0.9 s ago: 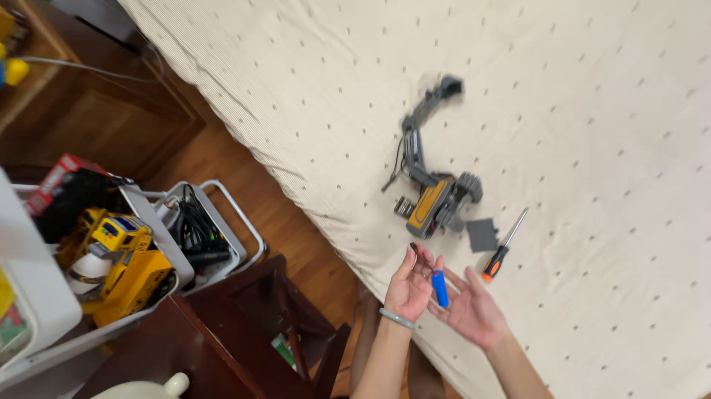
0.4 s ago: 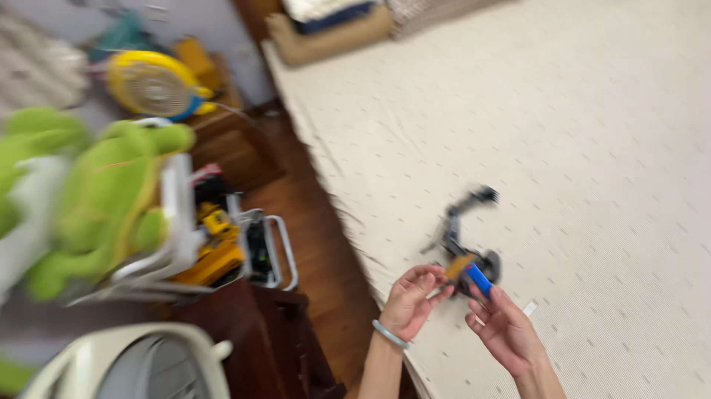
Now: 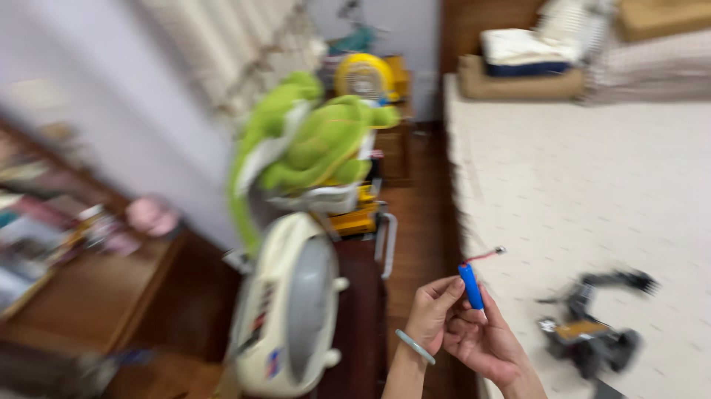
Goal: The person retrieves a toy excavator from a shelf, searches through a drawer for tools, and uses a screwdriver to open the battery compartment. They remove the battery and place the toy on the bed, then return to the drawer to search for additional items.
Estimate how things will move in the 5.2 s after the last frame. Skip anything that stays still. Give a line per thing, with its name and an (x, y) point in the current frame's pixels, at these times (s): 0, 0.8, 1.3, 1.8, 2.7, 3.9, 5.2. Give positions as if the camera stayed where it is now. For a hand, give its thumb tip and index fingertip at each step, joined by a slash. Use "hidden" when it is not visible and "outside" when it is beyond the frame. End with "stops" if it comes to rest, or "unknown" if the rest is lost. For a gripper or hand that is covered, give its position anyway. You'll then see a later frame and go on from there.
blue battery pack with wire: (471, 286) outside outside hidden outside (79, 371) (61, 391)
wooden drawer: hidden hidden hidden hidden hidden (163, 331) (127, 361)
left hand: (458, 281)/(470, 283) outside outside unknown
right hand: (482, 287)/(472, 306) outside outside unknown

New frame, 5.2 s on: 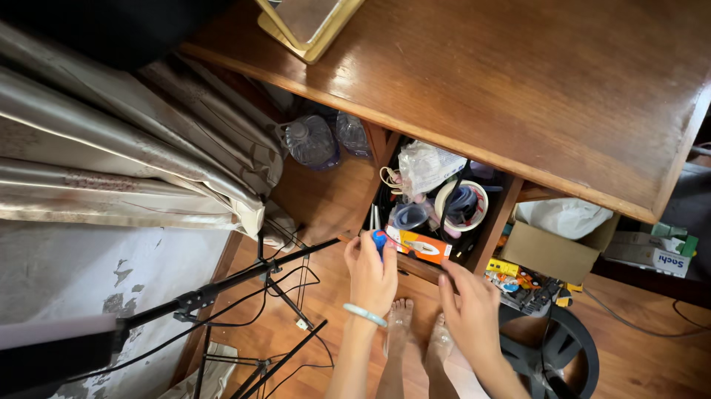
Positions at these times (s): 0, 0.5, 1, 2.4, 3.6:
blue battery pack with wire: (379, 241) (372, 245) (362, 247) (348, 252) (340, 164)
white printed plastic bag: (428, 167) (428, 167) (432, 167) (450, 179) (490, 186)
left hand: (391, 244)/(383, 238) (383, 241)/(375, 241) (374, 243)/(364, 238) (359, 245)/(357, 247) (368, 163)/(352, 162)
right hand: (446, 284)/(447, 266) (451, 277)/(448, 268) (399, 210)/(399, 181) (389, 227)/(414, 205) (485, 213)/(482, 204)

